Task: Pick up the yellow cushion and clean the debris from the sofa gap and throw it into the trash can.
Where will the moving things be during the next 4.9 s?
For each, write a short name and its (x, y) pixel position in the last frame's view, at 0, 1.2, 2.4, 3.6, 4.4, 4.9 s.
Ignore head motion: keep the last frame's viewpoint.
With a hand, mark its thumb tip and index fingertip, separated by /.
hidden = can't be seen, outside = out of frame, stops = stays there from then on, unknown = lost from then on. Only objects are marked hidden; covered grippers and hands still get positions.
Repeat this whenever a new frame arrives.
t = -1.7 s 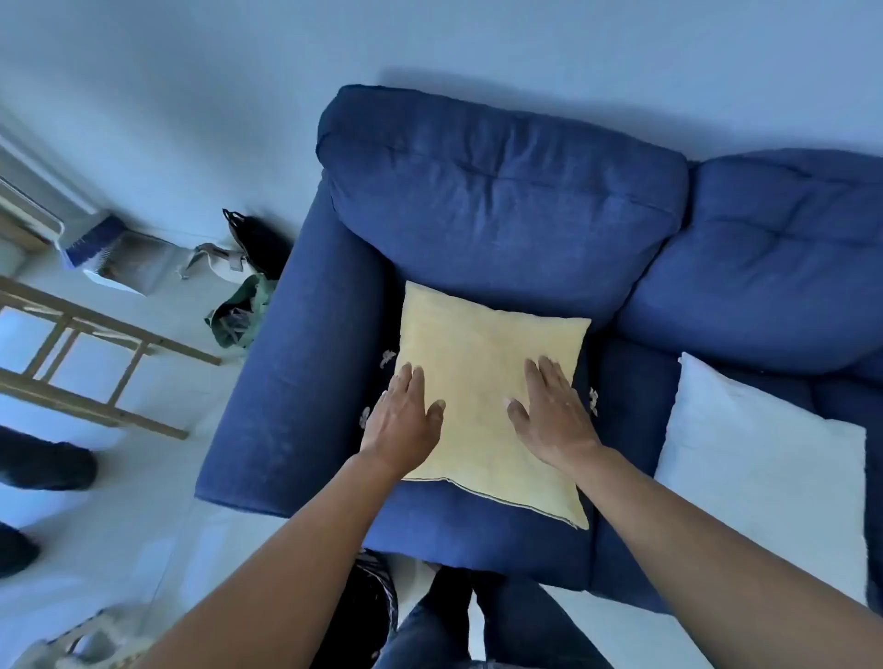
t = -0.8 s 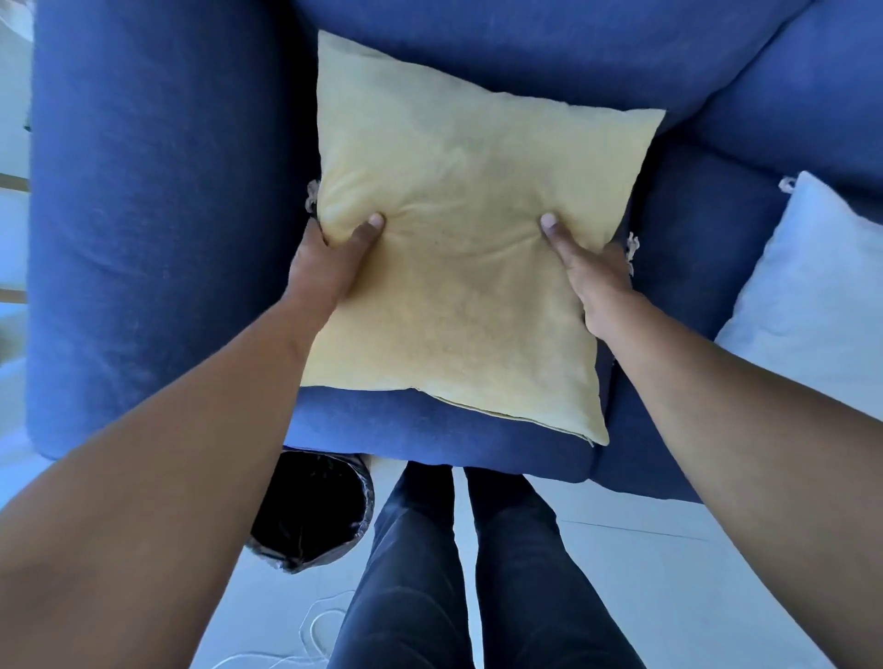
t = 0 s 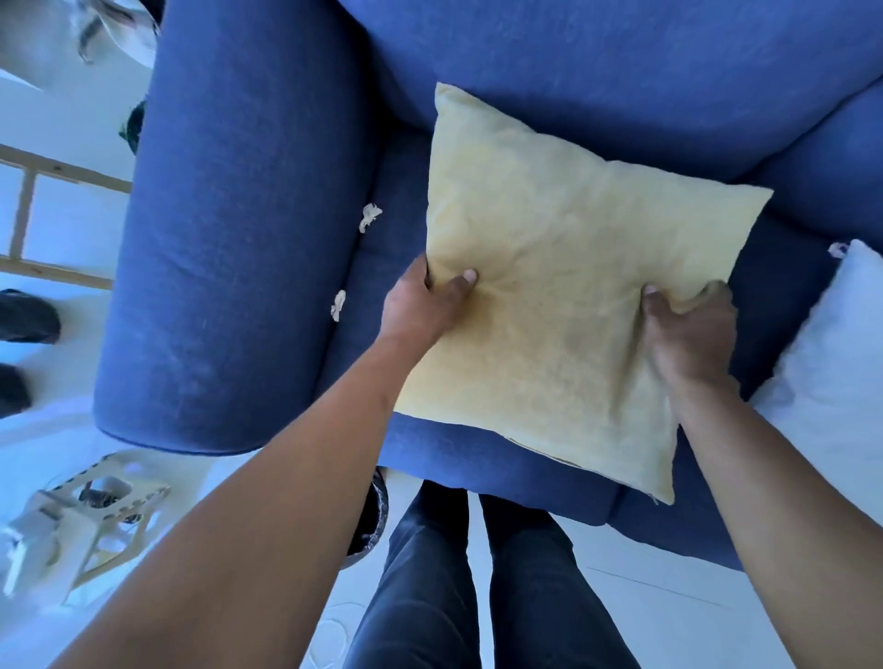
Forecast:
yellow cushion: (559, 297) (558, 239) stops
twisted white paper scrap: (370, 217) (368, 219) (324, 351) (281, 554) hidden hidden
small white paper scrap: (338, 305) (338, 302) (281, 456) (261, 607) hidden hidden
left hand: (462, 271)/(441, 277) (339, 299)/(345, 300) (286, 454)/(302, 456) (272, 603)/(279, 602) (216, 643)/(208, 600) (380, 454)/(367, 402)
right hand: (643, 282)/(681, 283) (365, 226)/(370, 211) (332, 354)/(318, 364) (294, 529)/(285, 524) (271, 587)/(267, 533) (482, 425)/(498, 359)

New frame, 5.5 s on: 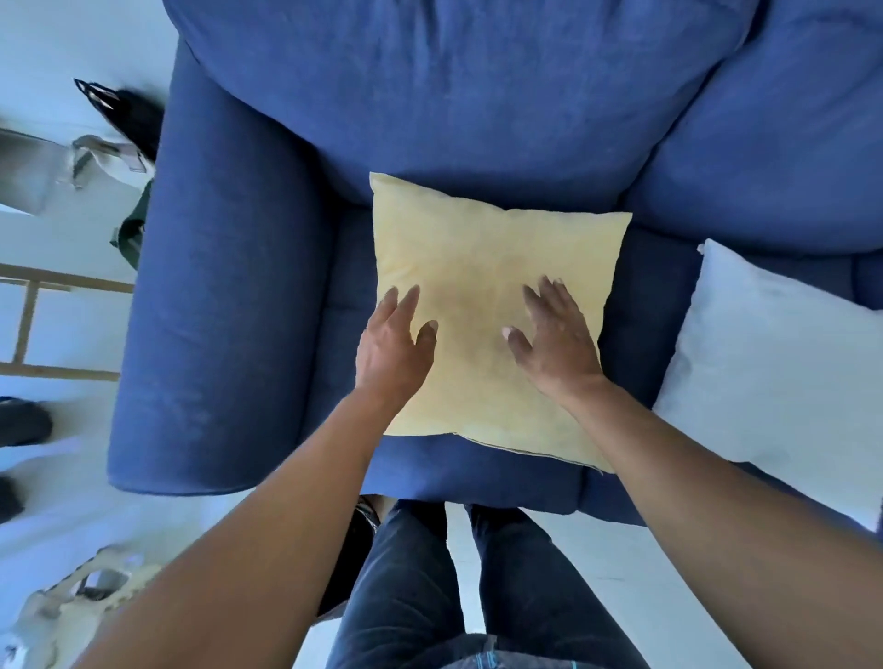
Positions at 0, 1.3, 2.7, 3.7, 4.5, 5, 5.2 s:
yellow cushion: (490, 324) (447, 366) stops
small white paper scrap: hidden (417, 215) hidden (433, 215) (357, 322) (239, 602) outside
crumpled white paper scrap: hidden (516, 222) (516, 222) (517, 222) (453, 291) (311, 530) (286, 607)
left hand: (427, 322)/(410, 286) (378, 349)/(367, 338) (421, 215)/(416, 220) (426, 222)/(423, 230) (344, 331)/(353, 315) (229, 594)/(240, 593) outside
right hand: (510, 325)/(529, 287) (498, 347)/(523, 349) (499, 239)/(518, 225) (515, 230)/(509, 230) (456, 302)/(438, 294) (318, 523)/(309, 524) (299, 601)/(280, 599)

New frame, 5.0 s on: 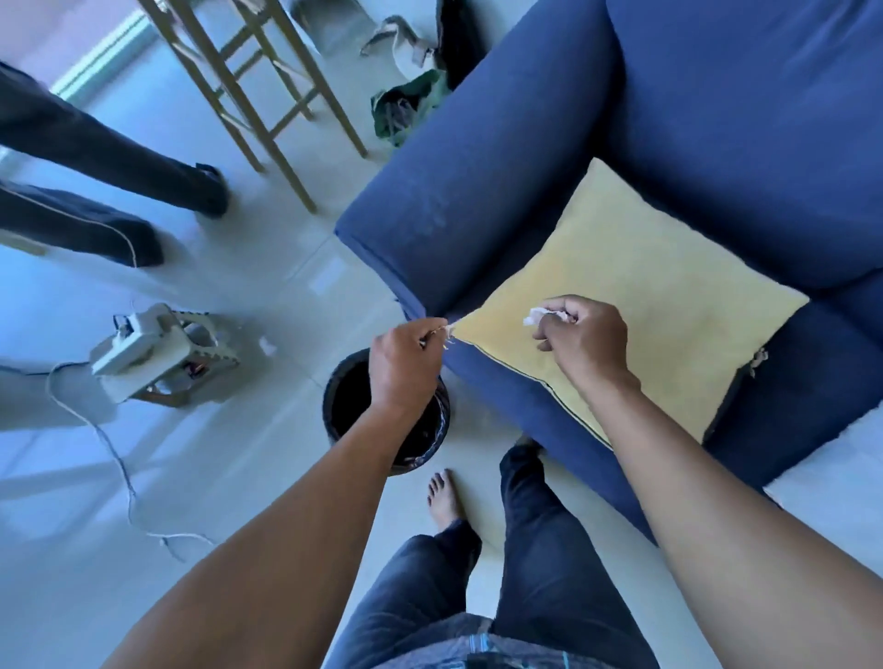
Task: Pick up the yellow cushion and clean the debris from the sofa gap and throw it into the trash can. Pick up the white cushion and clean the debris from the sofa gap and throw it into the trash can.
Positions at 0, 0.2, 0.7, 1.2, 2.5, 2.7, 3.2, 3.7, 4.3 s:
small white paper scrap: (447, 335) (377, 394) (366, 423) (363, 425) hidden hidden hidden hidden hidden
crumpled white paper scrap: (541, 316) (473, 364) (423, 403) (394, 406) hidden hidden hidden hidden hidden
left hand: (442, 326)/(438, 337) (374, 387)/(375, 388) (357, 436)/(366, 428) (361, 446)/(362, 436) (585, 395)/(576, 328) (645, 419)/(645, 347) (828, 490)/(847, 419) outside (787, 447)/(776, 417)
right hand: (543, 317)/(535, 315) (480, 370)/(466, 360) (425, 407)/(417, 405) (412, 404)/(408, 387) (674, 428)/(738, 381) (740, 468)/(817, 426) outside outside (862, 460)/outside

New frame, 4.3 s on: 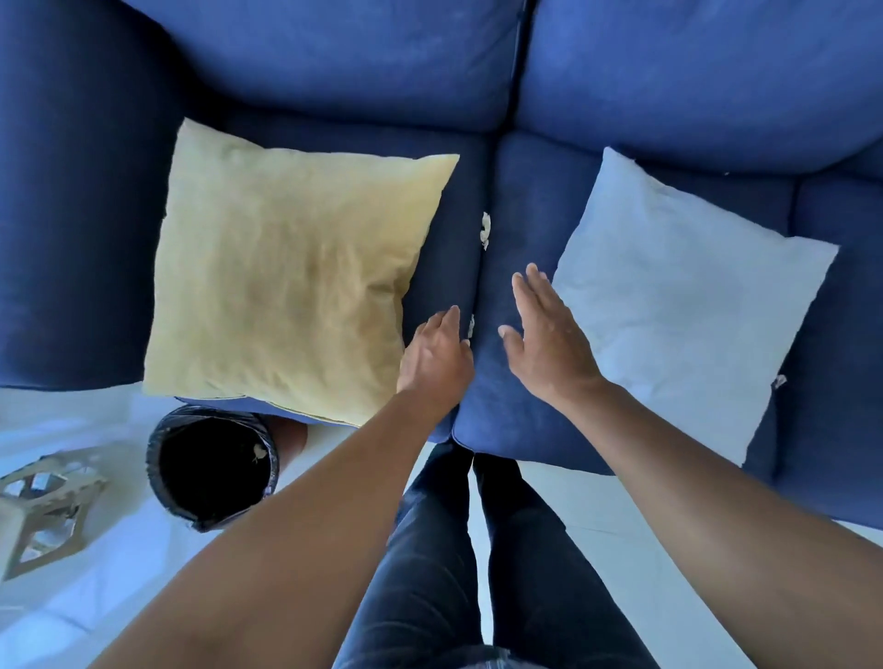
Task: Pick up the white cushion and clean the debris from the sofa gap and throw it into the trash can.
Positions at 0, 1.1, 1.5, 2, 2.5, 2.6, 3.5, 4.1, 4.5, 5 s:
crumpled white paper scrap: (486, 230) (486, 230) (482, 231) (499, 248) (370, 295) (325, 325) (149, 491) (101, 527) hidden hidden
tiny white paper scrap: (470, 327) (475, 334) (476, 337) (464, 312) (333, 365) (294, 401) (117, 544) hidden hidden hidden
left hand: (460, 340)/(450, 311) (468, 355)/(474, 344) (471, 347)/(478, 338) (455, 320)/(465, 306) (331, 373)/(333, 357) (286, 417)/(287, 402) (119, 569)/(125, 556) (98, 570)/(101, 548) (83, 548)/(52, 524) (353, 474)/(293, 403)
right hand: (509, 323)/(522, 274) (502, 259)/(499, 228) (492, 233)/(486, 224) (511, 247)/(500, 249) (390, 289)/(372, 292) (337, 323)/(319, 329) (158, 478)/(156, 478) (101, 510)/(94, 500) (87, 506)/(67, 464) (447, 449)/(448, 366)

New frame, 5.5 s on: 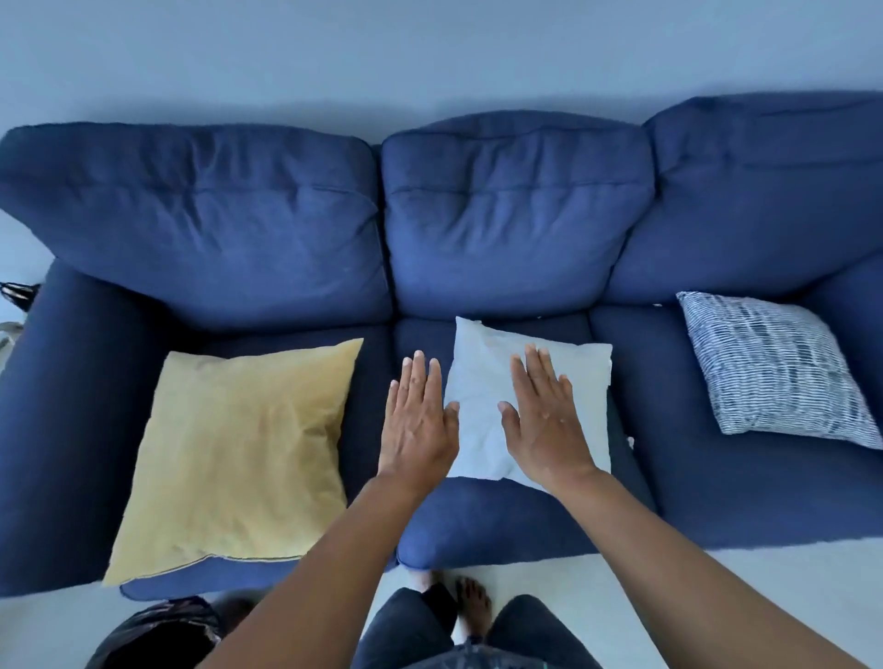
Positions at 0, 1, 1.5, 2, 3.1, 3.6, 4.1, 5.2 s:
white cushion: (524, 403) (524, 403) (526, 407) (519, 444) (532, 446) stops
curled white paper scrap: (470, 324) (470, 324) (470, 324) (470, 324) (474, 326) (473, 327) (473, 325) (425, 391)
small white paper wad: (538, 317) (538, 317) (538, 317) (538, 317) hidden hidden (532, 327) (510, 342)
left hand: (449, 402)/(429, 362) (495, 396)/(478, 374) (491, 385)/(477, 381) (479, 425)/(458, 409) (478, 327)/(464, 324) (477, 324)/(464, 327) (471, 329)/(471, 326) (420, 405)/(420, 384)
right hand: (511, 400)/(520, 356) (551, 405)/(556, 382) (565, 368)/(576, 367) (565, 394)/(580, 392) (526, 332)/(533, 315) (518, 327)/(527, 317) (539, 329)/(533, 330) (521, 344)/(507, 344)

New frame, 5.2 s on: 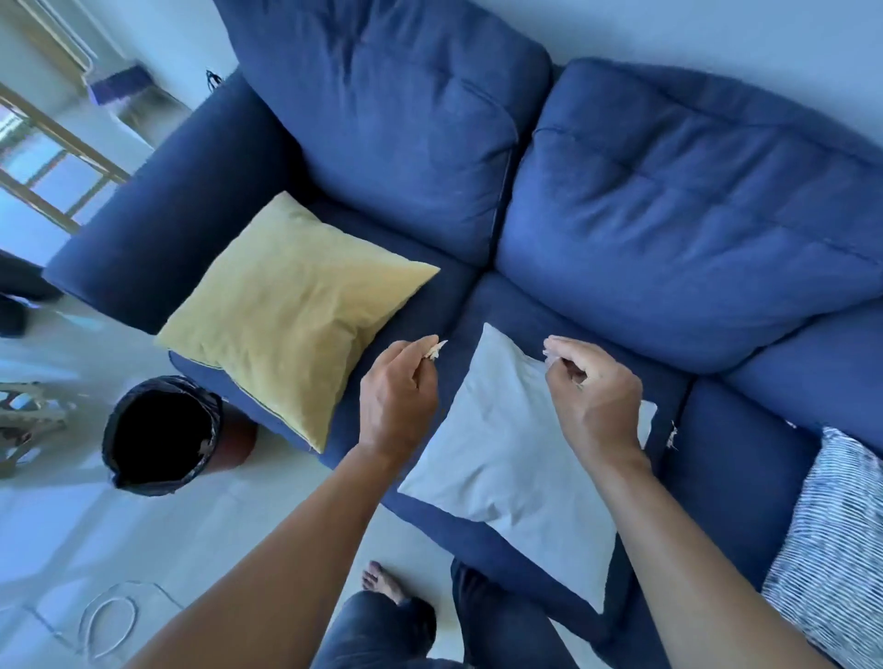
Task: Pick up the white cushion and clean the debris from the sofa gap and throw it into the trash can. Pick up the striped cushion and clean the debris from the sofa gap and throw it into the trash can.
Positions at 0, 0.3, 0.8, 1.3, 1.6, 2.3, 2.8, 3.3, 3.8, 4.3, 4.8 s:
curled white paper scrap: (436, 349) (273, 410) outside outside outside (3, 453) hidden hidden hidden hidden hidden
small white paper wad: (549, 355) (383, 390) outside outside outside outside hidden hidden hidden hidden hidden
left hand: (421, 359)/(434, 339) (247, 432)/(259, 405) outside outside outside outside outside (139, 389)/(145, 347) (420, 525)/(437, 463) (602, 569)/(636, 516) (653, 532)/(678, 496)
right hand: (562, 364)/(547, 355) (396, 394)/(382, 393) (35, 511)/(19, 511) outside (16, 403)/(25, 398) (6, 396)/(14, 393) outside/(11, 382) (185, 396)/(214, 359) (500, 570)/(547, 534) (668, 658)/(727, 637) (673, 587)/(708, 576)

